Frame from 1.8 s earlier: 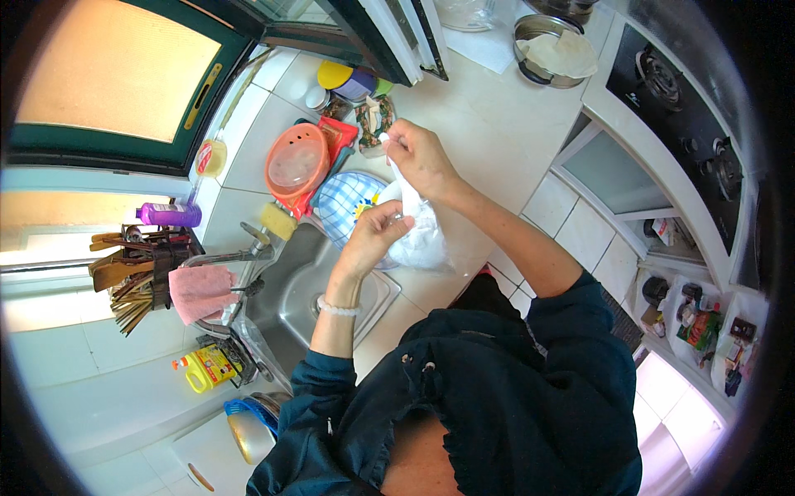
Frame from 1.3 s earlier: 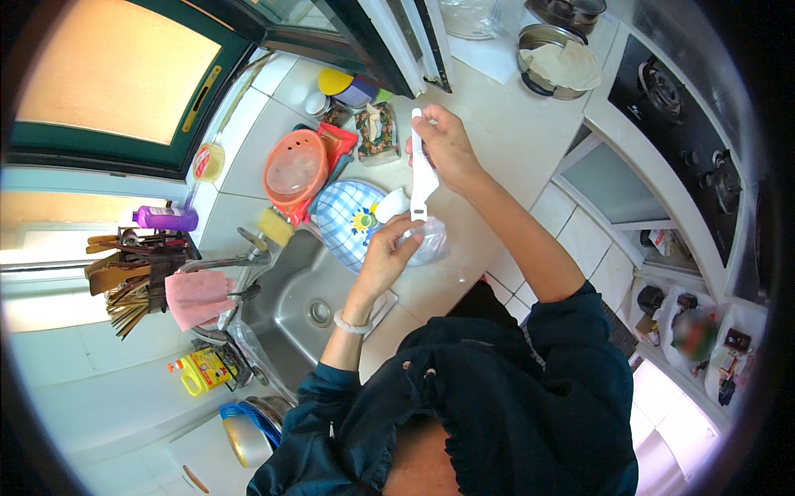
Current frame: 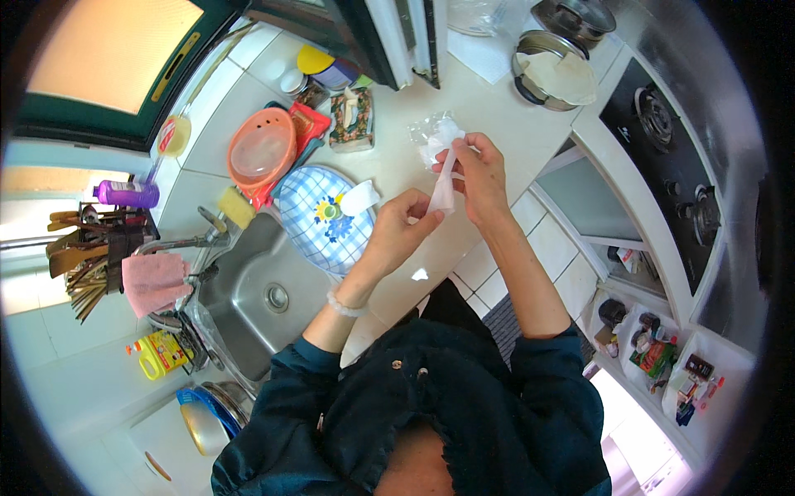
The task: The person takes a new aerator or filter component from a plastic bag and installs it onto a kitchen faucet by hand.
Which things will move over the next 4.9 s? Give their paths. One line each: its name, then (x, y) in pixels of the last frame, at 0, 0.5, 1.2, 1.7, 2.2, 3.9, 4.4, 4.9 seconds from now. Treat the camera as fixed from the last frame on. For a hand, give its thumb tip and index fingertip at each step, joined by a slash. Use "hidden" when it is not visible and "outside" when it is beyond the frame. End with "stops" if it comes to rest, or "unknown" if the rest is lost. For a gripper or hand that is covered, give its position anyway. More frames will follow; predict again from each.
white fastening strap: (443, 186) (410, 177) (387, 185) (363, 254) (352, 283) (404, 134) (407, 124) (378, 157)
white fabric filter pouch: (442, 195) (411, 194) (391, 207) (383, 229) (393, 244) (508, 180) (456, 134) (434, 146)
left hand: (437, 214)/(434, 215) (403, 210)/(405, 211) (381, 222)/(385, 227) (362, 274)/(365, 273) (344, 301)/(353, 302) (421, 149)/(416, 143) (414, 140)/(407, 124) (389, 147)/(398, 147)
right hand: (456, 140)/(452, 145) (422, 205)/(418, 186) (406, 223)/(394, 186) (392, 236)/(389, 233) (391, 226)/(378, 232) (513, 175)/(501, 166) (461, 133)/(455, 131) (456, 140)/(453, 134)

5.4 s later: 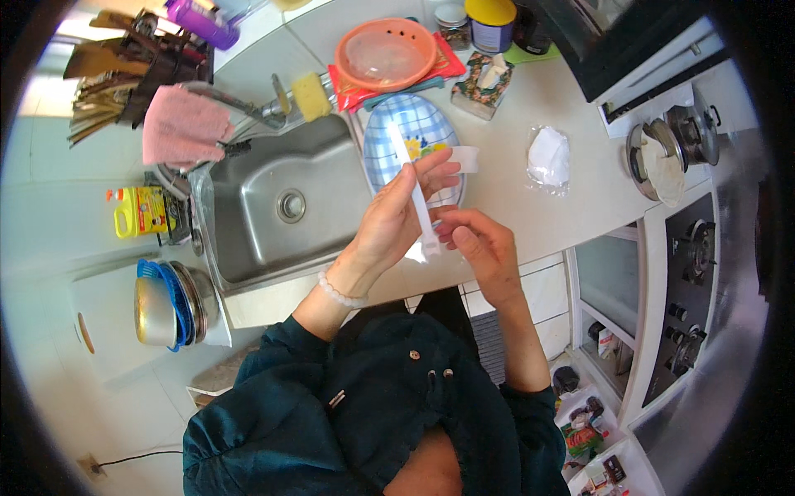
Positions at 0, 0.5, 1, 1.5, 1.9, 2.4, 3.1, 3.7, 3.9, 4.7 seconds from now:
white fastening strap: (415, 191) (343, 244) (343, 279) (346, 284) (362, 293) (380, 285) (393, 269) (362, 242) (322, 220) (322, 190)
white fabric filter pouch: (463, 159) (463, 159) (463, 159) (463, 159) (463, 159) (463, 159) (463, 159) (463, 159) (463, 159) (481, 169)
left hand: (404, 162)/(445, 153) (352, 260)/(366, 246) (330, 277)/(352, 276) (329, 292)/(356, 282) (357, 302)/(380, 294) (354, 278)/(379, 281) (374, 272)/(390, 270) (362, 250)/(371, 243) (328, 227)/(335, 225) (332, 206)/(339, 204)
right hand: (454, 232)/(444, 221) (389, 265)/(386, 263) (396, 337)/(396, 320) (402, 347)/(400, 333) (411, 360)/(435, 333) (442, 341)/(443, 330) (452, 312)/(453, 302) (391, 278)/(390, 274) (428, 240)/(429, 234) (499, 170)/(499, 171)

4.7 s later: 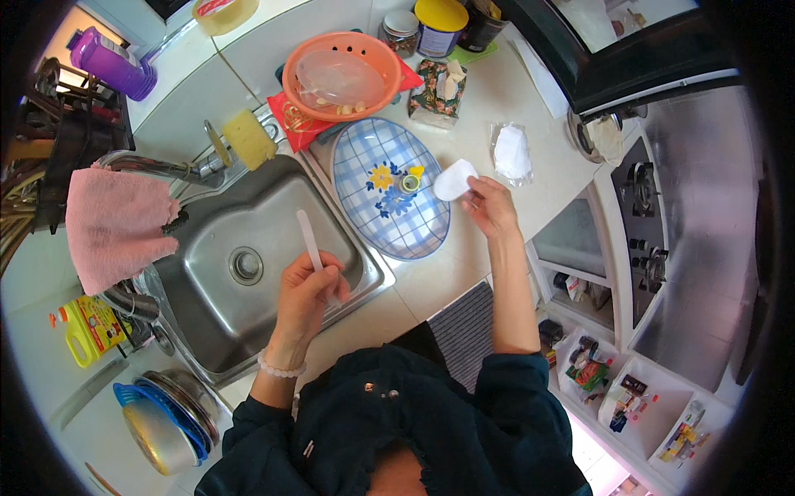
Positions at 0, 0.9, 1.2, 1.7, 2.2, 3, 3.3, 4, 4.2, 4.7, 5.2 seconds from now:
white fastening strap: (314, 254) (369, 279) (361, 288) (372, 290) (322, 282) (227, 322) (204, 322) (147, 280) (135, 279) (131, 283) (130, 289)
white fabric filter pouch: (455, 181) (413, 294) (407, 306) (406, 312) (385, 308) (260, 316) (235, 313) (195, 284) (189, 283) stops
left hand: (333, 269)/(339, 264) (405, 297)/(404, 289) (391, 297)/(389, 302) (389, 304)/(392, 312) (350, 290)/(352, 275) (255, 317)/(254, 317) (232, 317)/(227, 314) (175, 288)/(170, 278) (167, 287)/(159, 277) (164, 290)/(152, 279) (163, 293)/(151, 283)
right hand: (471, 177)/(471, 179) (438, 272)/(437, 272) (427, 302)/(426, 282) (418, 307)/(409, 301) (392, 299)/(398, 300) (263, 317)/(272, 302) (235, 308)/(242, 299) (189, 266)/(193, 272) (183, 263)/(185, 269) stops

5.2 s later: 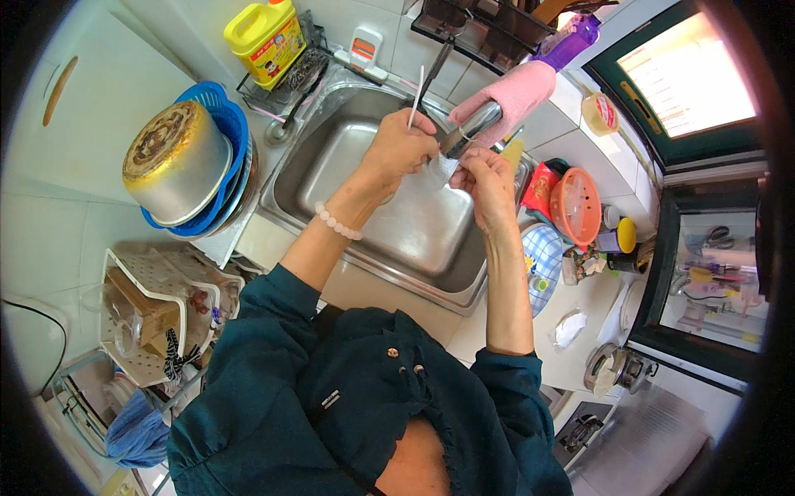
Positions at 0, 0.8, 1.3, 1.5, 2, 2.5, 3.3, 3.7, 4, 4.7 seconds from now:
white fastening strap: (415, 104) (408, 109) (407, 129) (415, 125) (419, 124) (425, 127) (416, 130) (406, 126) (412, 127) (420, 127)
left hand: (438, 148)/(431, 129) (431, 144)/(428, 131) (430, 149)/(431, 151) (439, 148)/(441, 148) (442, 149)/(445, 150) (444, 147)/(447, 149) (438, 147)/(439, 153) (431, 144)/(435, 147) stops
right hand: (464, 157)/(457, 157) (436, 164)/(454, 142) (442, 162)/(466, 141) (448, 165)/(471, 143) (465, 167)/(467, 164) (472, 167)/(469, 170) (468, 163)/(464, 168) (463, 163)/(457, 168) (464, 164)/(458, 169) (471, 164)/(466, 168)

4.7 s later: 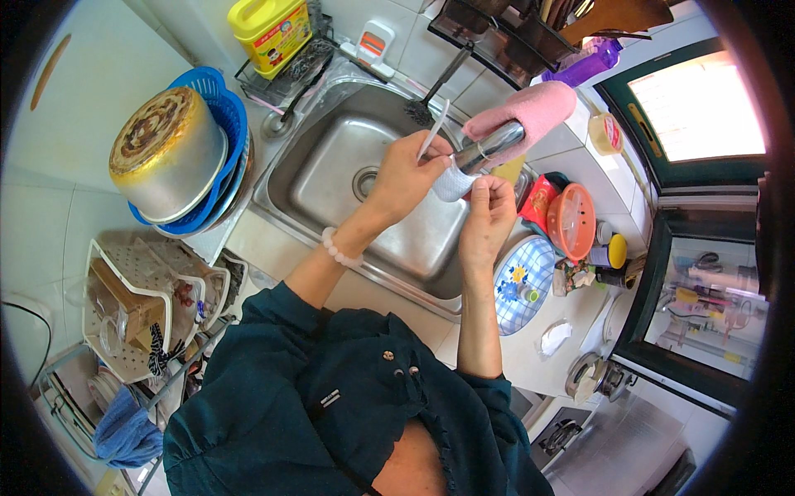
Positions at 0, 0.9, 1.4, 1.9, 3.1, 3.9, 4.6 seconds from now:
white fastening strap: (431, 135) (430, 143) (435, 149) (434, 154) (400, 154) (430, 152) (429, 139)
white fabric filter pouch: (452, 184) (448, 178) (439, 192) (436, 195) (419, 215) (430, 211) (434, 184)
left hand: (446, 161)/(446, 153) (443, 163)/(445, 158) (429, 180)/(444, 171) (430, 190)/(435, 185) (424, 192)/(424, 186) (434, 188)/(436, 188) (442, 162)/(443, 162)
right hand: (480, 178)/(475, 182) (465, 189)/(467, 184) (464, 187)/(468, 183) (458, 194)/(458, 187) (441, 208)/(441, 198) (446, 198)/(449, 192) (452, 192)/(458, 182)

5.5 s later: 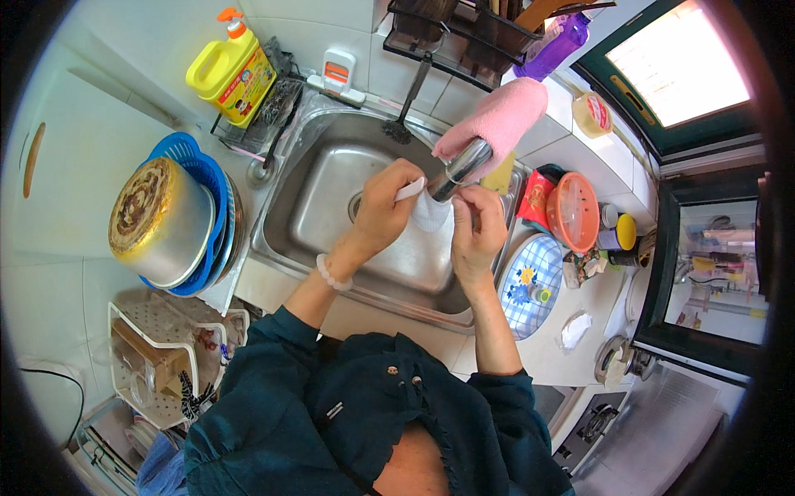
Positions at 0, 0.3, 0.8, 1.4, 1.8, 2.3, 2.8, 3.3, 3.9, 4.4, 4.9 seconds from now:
white fastening strap: (410, 190) (405, 190) (399, 175) (384, 173) (390, 156) (408, 149) (417, 148) (405, 148) (390, 157) (380, 165) (398, 161)
right hand: (454, 198)/(463, 194) (452, 198)/(444, 193) (455, 193)/(439, 188) (454, 195)/(442, 190) (454, 194)/(443, 187) (456, 198)/(445, 192) (454, 197)/(442, 193) (447, 204)/(447, 201) (446, 206)/(451, 201) (443, 212)/(444, 202) (448, 202)/(449, 200)

